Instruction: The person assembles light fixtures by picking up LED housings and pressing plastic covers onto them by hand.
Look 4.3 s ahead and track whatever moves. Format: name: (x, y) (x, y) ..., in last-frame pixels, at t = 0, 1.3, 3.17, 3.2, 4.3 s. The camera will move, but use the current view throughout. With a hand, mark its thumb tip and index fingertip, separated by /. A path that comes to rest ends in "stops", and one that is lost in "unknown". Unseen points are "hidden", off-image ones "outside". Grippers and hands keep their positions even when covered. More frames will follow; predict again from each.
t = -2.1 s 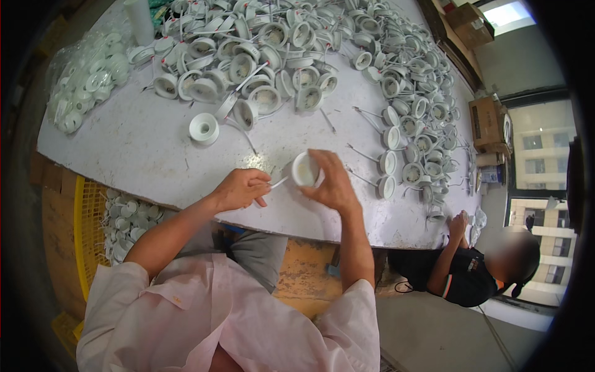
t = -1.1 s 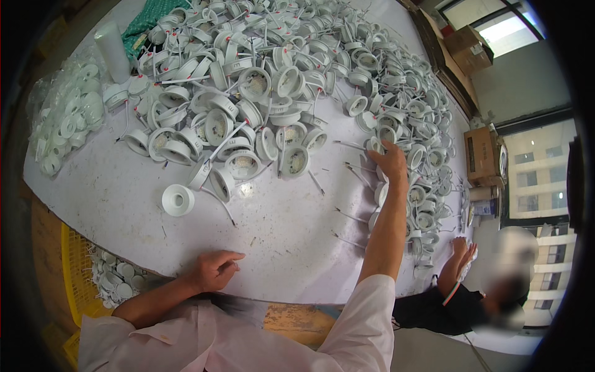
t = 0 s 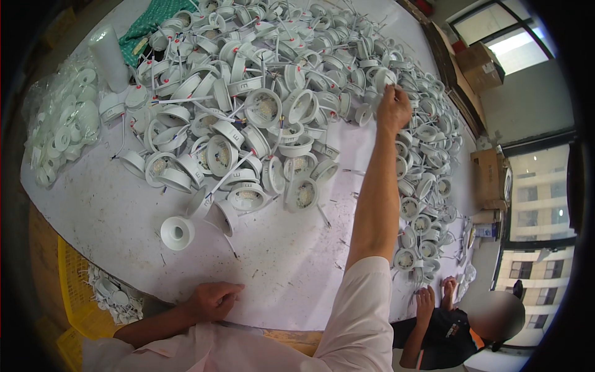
white LED housing with wire: hidden (284, 112) (178, 282) (177, 281) (178, 286)
white conical plastic cover: (177, 232) (177, 232) (178, 234) (179, 233) (204, 300)
left hand: (231, 295)/(238, 291) (216, 289)/(219, 283) (173, 296)/(179, 283) (172, 296)/(179, 282) (178, 292)/(183, 282)
right hand: (394, 90)/(393, 92) (272, 121)/(278, 98) (194, 236)/(210, 209) (192, 234)/(209, 205) (213, 297)/(223, 276)

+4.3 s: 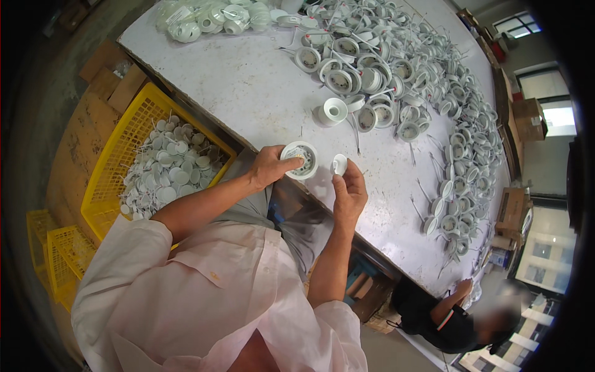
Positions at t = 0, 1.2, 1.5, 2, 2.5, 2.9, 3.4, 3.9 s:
white LED housing with wire: (299, 160) (306, 171) (303, 170) (303, 174) (305, 174) (313, 176) (321, 173) (340, 182)
white conical plastic cover: (339, 165) (309, 174) (303, 170) (303, 174) (305, 174) (313, 176) (322, 173) (342, 182)
left hand: (302, 162)/(301, 161) (301, 162)/(302, 170) (299, 171)/(303, 169) (296, 175)/(297, 170) (296, 172)/(297, 168) (301, 185)/(305, 177) (310, 181)/(311, 178) (330, 189)/(328, 187)
right hand: (332, 176)/(346, 161) (300, 186)/(324, 165) (297, 184)/(322, 160) (312, 173)/(314, 165) (313, 175)/(317, 169) (320, 178)/(322, 172) (324, 180)/(335, 171) (336, 200)/(354, 172)

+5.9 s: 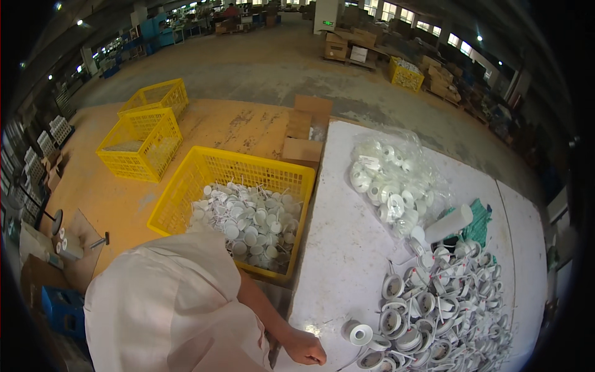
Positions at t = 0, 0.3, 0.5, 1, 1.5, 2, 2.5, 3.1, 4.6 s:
white LED housing with wire: hidden hidden hidden (291, 328) (301, 324) (305, 316) (313, 328) (301, 352) (300, 355)
white conical plastic cover: (361, 334) (361, 334) (361, 334) (361, 334) (361, 334) (367, 333) (329, 356) (302, 352) (301, 355)
left hand: (315, 362)/(318, 364) outside outside (284, 334)/(292, 332) (290, 325)/(298, 326) (295, 319)/(303, 320) (305, 328)/(310, 330) (304, 349)/(303, 351) (295, 349)/(299, 350)

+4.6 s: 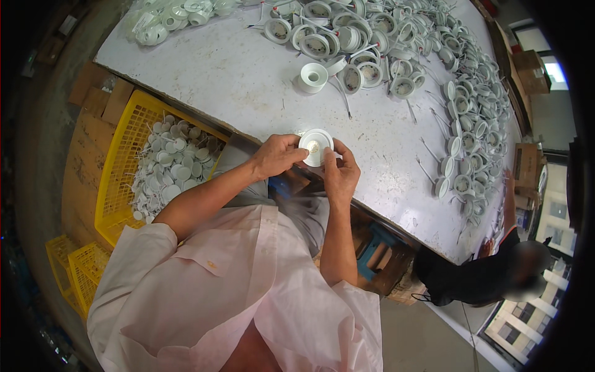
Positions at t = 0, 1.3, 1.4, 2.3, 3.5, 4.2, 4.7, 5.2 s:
white LED housing with wire: (315, 147) (433, 213) stops
white LED housing with wire: (403, 87) (403, 87) (403, 87) (399, 149) (330, 149) (283, 121) (276, 120) (280, 113)
white conical plastic cover: (315, 147) (435, 214) stops
white conical plastic cover: (313, 75) (313, 75) (313, 75) (313, 75) (313, 75) (316, 75) (316, 75) (326, 81)
left hand: (308, 153)/(310, 150) (336, 175)/(342, 170) (332, 173)/(337, 168) (347, 163)/(355, 137) (317, 161)/(322, 155) (278, 135)/(285, 132) (272, 134)/(279, 131) (276, 126)/(282, 123)
right hand: (324, 152)/(332, 145) (427, 214)/(441, 218) (436, 206)/(446, 211) (407, 154)/(402, 147) (343, 148)/(348, 132) (311, 88)/(332, 70) (308, 87)/(329, 68) (320, 93)/(336, 79)

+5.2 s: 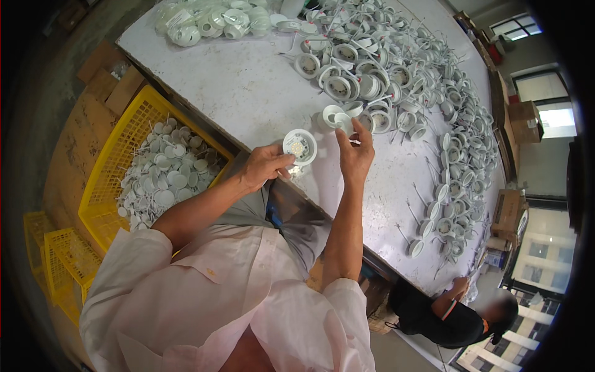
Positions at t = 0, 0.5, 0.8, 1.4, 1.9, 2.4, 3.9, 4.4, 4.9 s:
white LED housing with wire: (299, 147) (310, 159) (308, 162) (308, 169) (322, 173) (345, 180) (440, 171) stops
white LED housing with wire: (417, 132) (417, 132) (417, 132) (417, 132) (417, 132) (417, 132) (419, 141) (397, 187) (365, 206)
white conical plastic cover: (343, 124) (310, 159) (307, 162) (307, 168) (321, 173) (345, 180) (441, 171) stops
left hand: (291, 157)/(296, 155) (304, 162)/(303, 166) (301, 164)/(302, 165) (298, 169)/(298, 167) (310, 180)/(312, 176) (331, 184)/(327, 185) (327, 185)/(333, 179) (343, 189)/(352, 175) (352, 216)/(353, 208)
right hand: (336, 134)/(352, 123) (301, 176)/(320, 144) (311, 173)/(327, 151) (314, 168)/(316, 160) (324, 175)/(332, 165) (331, 193)/(353, 170) (405, 137)/(425, 138) (382, 192)/(413, 181) (347, 211)/(381, 187)

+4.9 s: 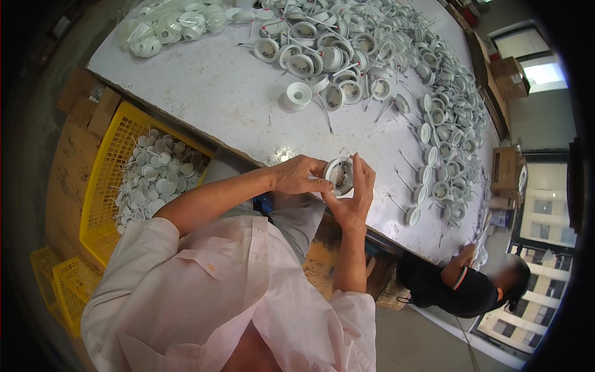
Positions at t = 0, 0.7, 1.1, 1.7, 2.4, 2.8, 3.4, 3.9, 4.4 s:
white LED housing with wire: (339, 176) (315, 167) (307, 161) (275, 148) (265, 144) (265, 139) (270, 145) (276, 151) (279, 154)
white conical plastic cover: (298, 94) (298, 94) (298, 94) (298, 94) (300, 90) (280, 132) (270, 145) (276, 151) (279, 154)
left hand: (331, 189)/(332, 182) (304, 179)/(310, 179) (300, 170)/(302, 174) (266, 154)/(275, 155) (257, 151)/(264, 151) (259, 144)/(266, 146) (266, 149)/(269, 152) (267, 155)/(266, 152) (272, 155)/(274, 154)
right hand: (326, 185)/(355, 154) (302, 180)/(330, 156) (295, 173)/(322, 153) (297, 115)/(317, 97) (293, 101)/(311, 83) (280, 146)/(291, 118) (272, 161)/(285, 127) (283, 151)/(284, 144) (287, 154)/(291, 148)

